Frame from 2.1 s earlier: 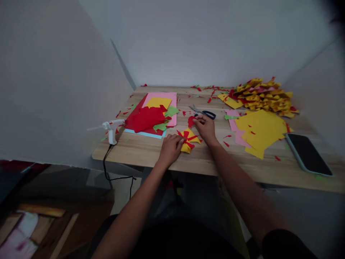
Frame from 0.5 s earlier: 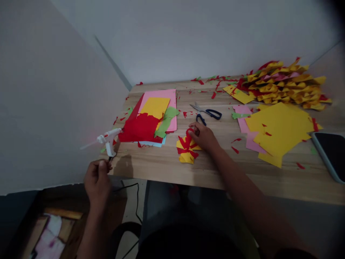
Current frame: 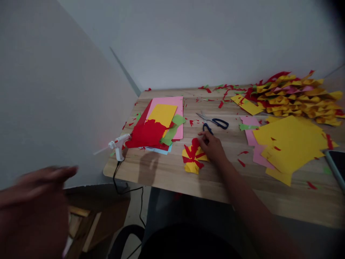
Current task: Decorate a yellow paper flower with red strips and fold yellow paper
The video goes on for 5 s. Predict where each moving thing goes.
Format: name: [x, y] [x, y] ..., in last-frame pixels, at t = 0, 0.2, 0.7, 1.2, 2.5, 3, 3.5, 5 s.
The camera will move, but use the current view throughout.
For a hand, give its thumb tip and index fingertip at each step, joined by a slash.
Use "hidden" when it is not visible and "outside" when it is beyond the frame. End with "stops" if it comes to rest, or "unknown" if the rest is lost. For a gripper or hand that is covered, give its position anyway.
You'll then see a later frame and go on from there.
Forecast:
white hot glue gun: [119, 144] [119, 144] [119, 146] [100, 148] [212, 156] [214, 153] hidden [183, 158]
right hand: [201, 139]/[199, 136] [200, 140]/[200, 135] [207, 135]/[208, 138] [193, 147]/[192, 147] [206, 161]/[210, 166] [206, 156]/[211, 164] unknown

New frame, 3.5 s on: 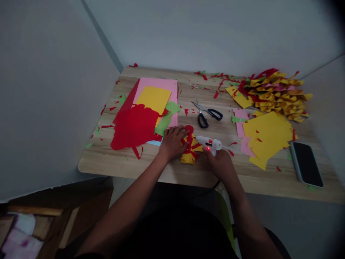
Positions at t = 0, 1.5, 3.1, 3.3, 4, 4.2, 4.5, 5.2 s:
white hot glue gun: hidden [177, 150] [90, 136] stops
left hand: [188, 143]/[189, 132] [164, 164]/[165, 158] [109, 179]/[106, 188] [154, 146]/[152, 151] [185, 137]/[185, 128] [183, 137]/[185, 128] [182, 139]/[185, 126] [180, 140]/[189, 140]

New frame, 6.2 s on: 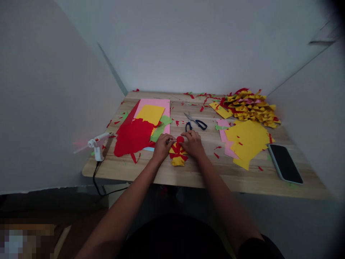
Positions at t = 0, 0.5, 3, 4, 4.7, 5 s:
left hand: [174, 140]/[174, 142] [177, 141]/[176, 141] [172, 147]/[175, 145] [168, 146]/[171, 142] [169, 146]/[171, 142] [171, 146]/[171, 143]
right hand: [181, 142]/[182, 136] [183, 142]/[180, 139] [305, 161]/[313, 159] [185, 145]/[186, 144] stops

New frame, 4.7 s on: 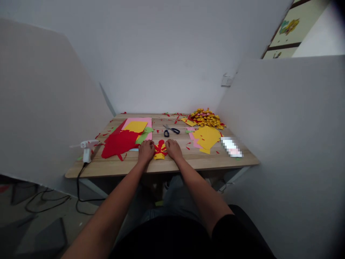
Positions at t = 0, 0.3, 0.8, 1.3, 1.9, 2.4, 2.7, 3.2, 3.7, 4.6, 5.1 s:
left hand: [152, 145]/[153, 143] [154, 145]/[153, 143] [153, 140]/[153, 144] [154, 140]/[154, 146] [156, 143]/[156, 146] [158, 146]/[157, 145] [157, 148]/[159, 145] [156, 144]/[157, 144] [155, 141]/[153, 148] [148, 139]/[147, 144] unknown

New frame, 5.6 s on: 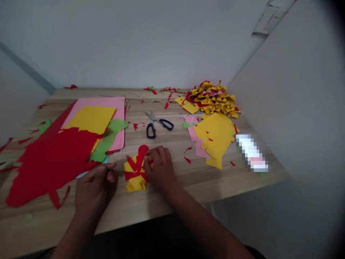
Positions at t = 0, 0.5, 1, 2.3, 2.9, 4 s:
yellow paper flower with red strips: [137, 173] [140, 170] [137, 172] [136, 181] hidden [131, 220]
left hand: [110, 164]/[114, 169] [101, 168]/[108, 182] [114, 162]/[121, 174] [128, 163]/[133, 160] [135, 174]/[142, 159] [160, 151]/[159, 144]
right hand: [147, 159]/[145, 157] [154, 156]/[152, 155] [153, 160]/[152, 159] [146, 165]/[143, 160] [137, 182]/[134, 173] [145, 166]/[144, 147]

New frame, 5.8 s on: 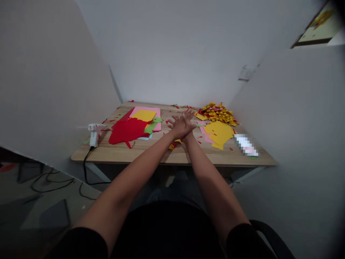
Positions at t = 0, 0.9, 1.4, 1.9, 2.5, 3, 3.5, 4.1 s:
yellow paper flower with red strips: [175, 144] [175, 144] [175, 144] [175, 144] [175, 144] [175, 144] [175, 144] [166, 147]
left hand: [194, 126]/[193, 113] [180, 137]/[177, 130] [159, 127]/[155, 136] [161, 129]/[157, 138] [163, 135]/[160, 133] [159, 132]/[158, 132] [157, 132]/[157, 130] [161, 135]/[159, 131]
right hand: [183, 117]/[182, 112] [172, 123]/[169, 124] [184, 135]/[181, 133] [179, 138]/[176, 138] stops

